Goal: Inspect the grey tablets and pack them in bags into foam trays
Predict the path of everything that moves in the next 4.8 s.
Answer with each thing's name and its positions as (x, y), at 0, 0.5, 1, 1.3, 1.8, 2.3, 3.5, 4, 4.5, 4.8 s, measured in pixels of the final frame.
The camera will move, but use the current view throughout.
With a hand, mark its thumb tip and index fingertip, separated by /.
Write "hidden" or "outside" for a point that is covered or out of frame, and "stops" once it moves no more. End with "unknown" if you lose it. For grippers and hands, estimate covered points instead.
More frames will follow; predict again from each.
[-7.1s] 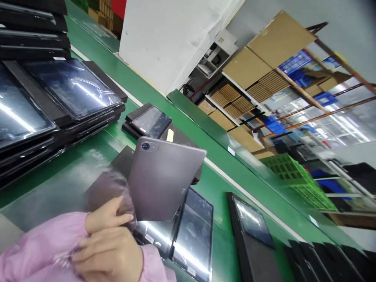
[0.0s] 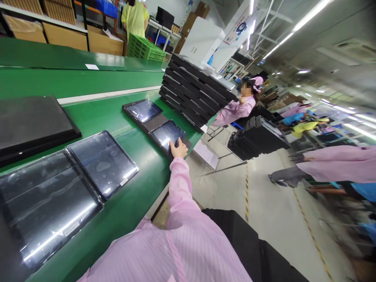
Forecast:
grey tablet: (44, 204) (44, 204) (42, 206) (6, 233) outside outside outside stops
grey tablet: (103, 163) (103, 163) (104, 165) (97, 173) (83, 178) (92, 176) (89, 178) stops
clear plastic film with label: (44, 204) (44, 204) (42, 206) (7, 232) outside outside outside outside outside outside
clear plastic film with label: (103, 163) (103, 163) (104, 165) (97, 173) (83, 178) (92, 176) (89, 178) stops
right hand: (173, 143)/(177, 141) (127, 149)/(133, 145) (112, 156)/(120, 150) (108, 155)/(117, 151) (96, 165)/(103, 159) (99, 166)/(108, 159) (38, 242)/(27, 245) (18, 273)/outside (21, 273)/(3, 274) outside/(3, 281)

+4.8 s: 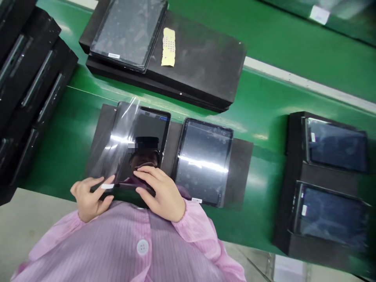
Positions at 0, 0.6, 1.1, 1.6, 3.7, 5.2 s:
grey tablet: (140, 146) (140, 146) (140, 146) (140, 146) (119, 151) (203, 177)
grey tablet: (203, 162) (203, 162) (203, 162) (203, 162) (159, 160) (230, 172)
clear plastic film with label: (116, 143) (135, 148) (135, 148) (135, 148) (119, 150) hidden
clear plastic film with label: (203, 162) (203, 162) (199, 163) (211, 219) (160, 157) hidden
left hand: (110, 190)/(111, 177) (174, 200)/(171, 194) (177, 202)/(179, 202) (175, 201)/(177, 205) (114, 153)/(114, 147) unknown
right hand: (138, 188)/(133, 174) (229, 141)/(230, 132) (217, 165)/(215, 167) outside (185, 167)/(179, 156) (169, 214)/(210, 178)

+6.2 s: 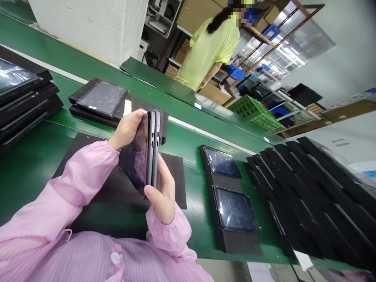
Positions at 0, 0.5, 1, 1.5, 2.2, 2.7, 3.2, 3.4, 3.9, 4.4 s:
grey tablet: (141, 154) (144, 150) (148, 148) (150, 149) (151, 148) (150, 150) (151, 156) (149, 160) (151, 178) (136, 171)
grey tablet: (156, 152) (161, 151) (168, 150) (170, 150) (170, 150) (170, 152) (171, 158) (169, 162) (167, 183) (146, 172)
left hand: (142, 111)/(146, 123) (148, 111)/(148, 124) (154, 112)/(154, 123) (154, 114)/(156, 122) (155, 114)/(157, 122) (155, 115)/(157, 123) (157, 120)/(160, 126) (155, 122)/(158, 129) (161, 139)/(163, 146) (144, 119)/(149, 134)
right hand: (144, 184)/(152, 145) (164, 165)/(155, 146) (171, 164)/(161, 145) (172, 164)/(162, 147) (174, 165)/(165, 146) (172, 167)/(166, 148) (165, 171)/(167, 151) (163, 175)/(165, 153) (158, 184)/(164, 157) (133, 192)/(151, 151)

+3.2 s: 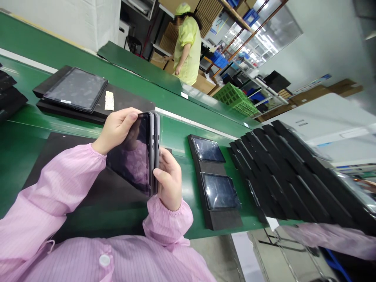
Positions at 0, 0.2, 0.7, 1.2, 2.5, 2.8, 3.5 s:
grey tablet: (134, 153) (132, 157) (135, 177) (116, 173) (110, 168) (113, 149) (115, 141)
grey tablet: (156, 153) (153, 157) (151, 181) (128, 172) (124, 163) (122, 147) (125, 139)
left hand: (137, 112)/(143, 119) (134, 114)/(141, 122) (141, 135)/(147, 141) (120, 112)/(131, 129) unknown
right hand: (150, 168)/(152, 146) (147, 173)/(149, 148) (142, 183)/(148, 153) (114, 197)/(131, 149) (110, 222)/(117, 172) (117, 183)/(117, 156) (128, 176)/(121, 156)

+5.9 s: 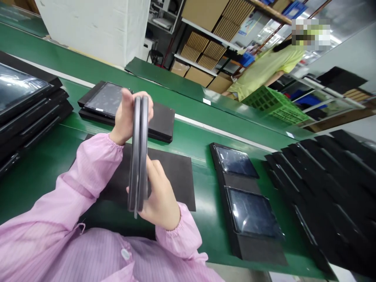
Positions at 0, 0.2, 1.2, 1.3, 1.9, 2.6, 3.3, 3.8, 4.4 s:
grey tablet: (136, 154) (141, 162) (145, 165) (137, 162) (135, 148) (139, 142) (142, 141) (141, 145) (127, 143)
grey tablet: (143, 154) (150, 163) (155, 162) (145, 161) (144, 147) (148, 141) (154, 139) (151, 144) (133, 144)
left hand: (125, 91)/(146, 117) (140, 111)/(153, 127) (130, 112)/(140, 127) (128, 102)/(140, 120) (150, 91)/(146, 111) (148, 87)/(144, 110) (155, 92)/(139, 110) unknown
right hand: (133, 189)/(136, 155) (132, 200)/(135, 162) unknown

